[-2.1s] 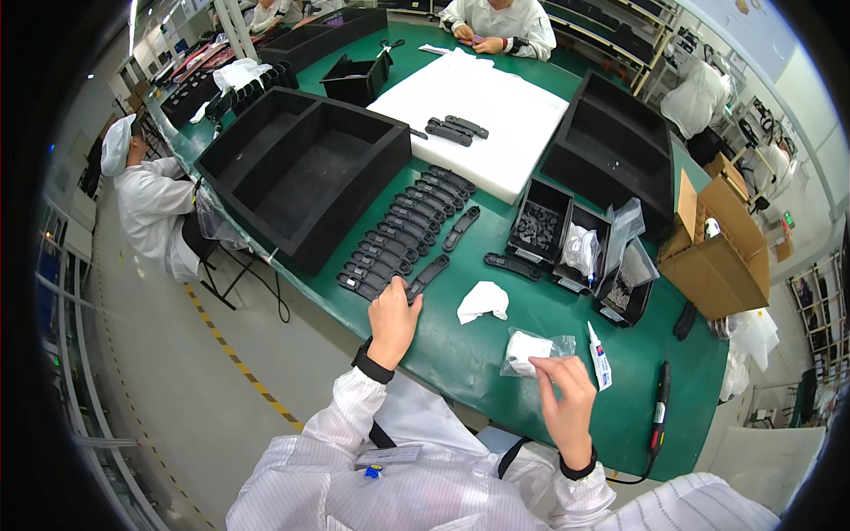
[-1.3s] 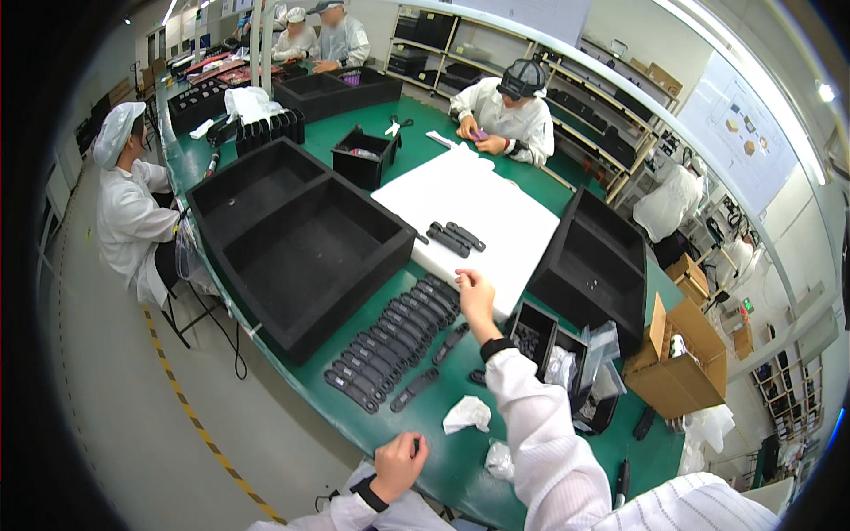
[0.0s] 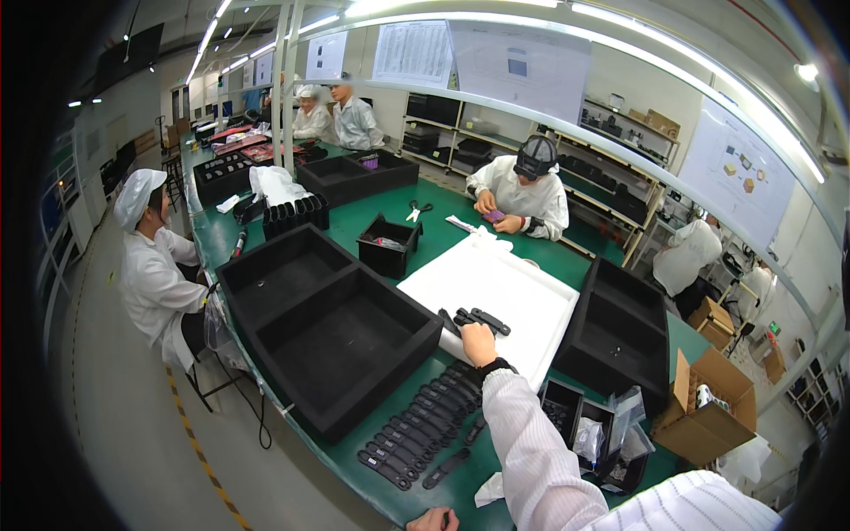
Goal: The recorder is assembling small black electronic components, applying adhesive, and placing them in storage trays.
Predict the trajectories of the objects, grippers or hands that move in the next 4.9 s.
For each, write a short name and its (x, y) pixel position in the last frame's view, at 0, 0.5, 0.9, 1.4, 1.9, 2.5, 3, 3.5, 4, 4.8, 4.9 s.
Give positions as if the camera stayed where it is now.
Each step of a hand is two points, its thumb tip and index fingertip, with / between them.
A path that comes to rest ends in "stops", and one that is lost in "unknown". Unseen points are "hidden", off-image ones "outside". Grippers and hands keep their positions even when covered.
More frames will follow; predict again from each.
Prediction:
curved black plastic housing: (450, 324) (485, 364) outside (470, 521) (477, 525) (477, 525) outside outside stops
small clear plastic insert: hidden hidden hidden hidden hidden hidden (594, 501) outside outside outside outside
left hand: (450, 518)/(446, 511) (447, 512)/(442, 513) outside outside/(471, 518) outside/(478, 521) outside/(480, 517) outside outside outside stops
right hand: (465, 336)/(466, 339) (508, 379)/(507, 379) outside (592, 456)/(591, 448) (581, 436)/(578, 432) (587, 438)/(586, 437) (586, 513)/(592, 507) outside outside outside outside

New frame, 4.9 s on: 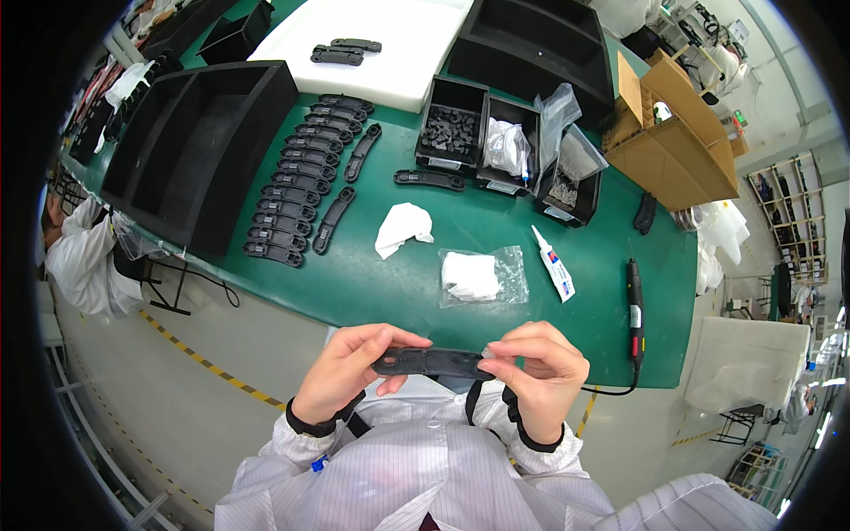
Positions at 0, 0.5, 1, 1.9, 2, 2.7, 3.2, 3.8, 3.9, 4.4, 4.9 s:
curved black plastic housing: (436, 362) (433, 368) (441, 368) (441, 358) (443, 357) (442, 342) (443, 336) stops
small clear plastic insert: (487, 353) (454, 359) (448, 359) (438, 358) (436, 361) (425, 352) (430, 346) stops
left hand: (389, 332)/(424, 343) (419, 358)/(442, 354) (424, 362)/(442, 359) (416, 346)/(438, 337) (414, 344)/(437, 334) (416, 340)/(436, 328) (425, 353)/(433, 318) (425, 359)/(432, 317) stops
right hand: (479, 365)/(494, 345) (455, 368)/(461, 350) (443, 372)/(446, 355) (452, 362)/(455, 351) (452, 364)/(455, 353) (444, 358)/(441, 347) (443, 355)/(445, 341) (452, 360)/(449, 339) (455, 361)/(450, 340) stops

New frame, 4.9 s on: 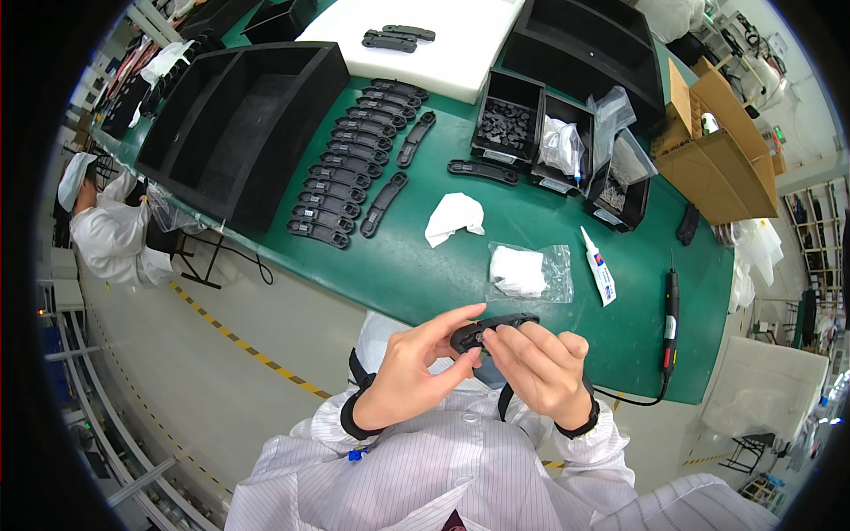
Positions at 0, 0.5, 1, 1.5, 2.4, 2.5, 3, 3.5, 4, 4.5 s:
curved black plastic housing: (494, 327) (491, 329) (494, 327) (492, 332) (495, 326) (495, 324) (494, 322) (490, 328) (479, 318) (453, 291)
small clear plastic insert: (479, 337) (482, 336) (485, 334) (485, 334) (484, 336) (484, 336) (476, 329) (468, 322) hidden hidden
left hand: (473, 355)/(484, 309) (473, 348)/(480, 316) (475, 348)/(481, 315) (478, 347)/(481, 319) (472, 341)/(480, 316) (472, 343)/(480, 316) (469, 346)/(476, 318) (457, 318)/(465, 304) (455, 320)/(448, 310) (440, 297)/(438, 283)
right hand: (504, 353)/(497, 337) (499, 350)/(500, 335) (504, 348)/(504, 332) (501, 350)/(505, 337) (500, 351)/(501, 333) (500, 352)/(501, 334) (494, 348)/(500, 334) (509, 329)/(515, 308) (511, 322)/(517, 301) (520, 155)/(519, 152)

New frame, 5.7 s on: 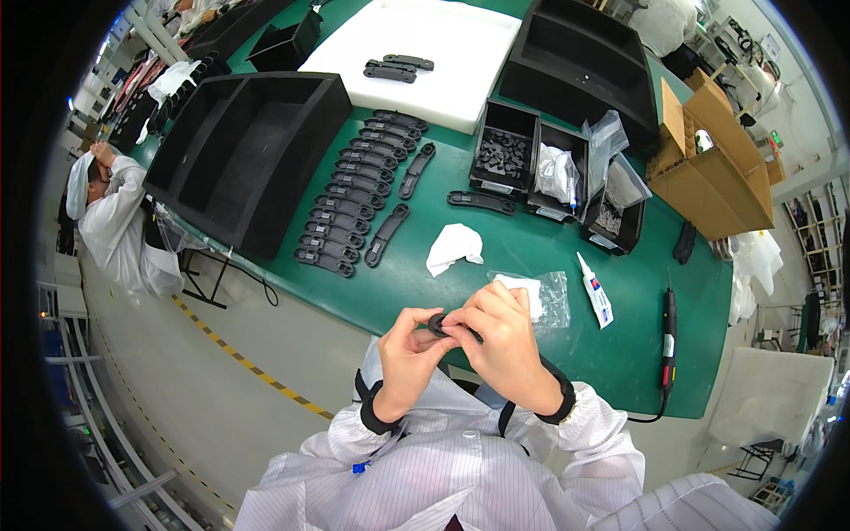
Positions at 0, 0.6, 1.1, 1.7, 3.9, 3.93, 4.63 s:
curved black plastic housing: (454, 328) (452, 328) (467, 330) (471, 325) (474, 361) (474, 358) (432, 291)
small clear plastic insert: hidden hidden hidden (451, 320) hidden hidden (412, 287)
left hand: (455, 337)/(440, 314) (451, 337)/(441, 314) (459, 342)/(448, 314) (449, 329)/(442, 302) (445, 356)/(448, 352) (445, 354)/(448, 349) (399, 283)/(391, 281)
right hand: (451, 330)/(453, 323) (454, 327)/(463, 320) (459, 332)/(464, 319) (479, 328)/(486, 304) (467, 362)/(492, 351) (466, 359)/(490, 349) (510, 325)/(529, 299)

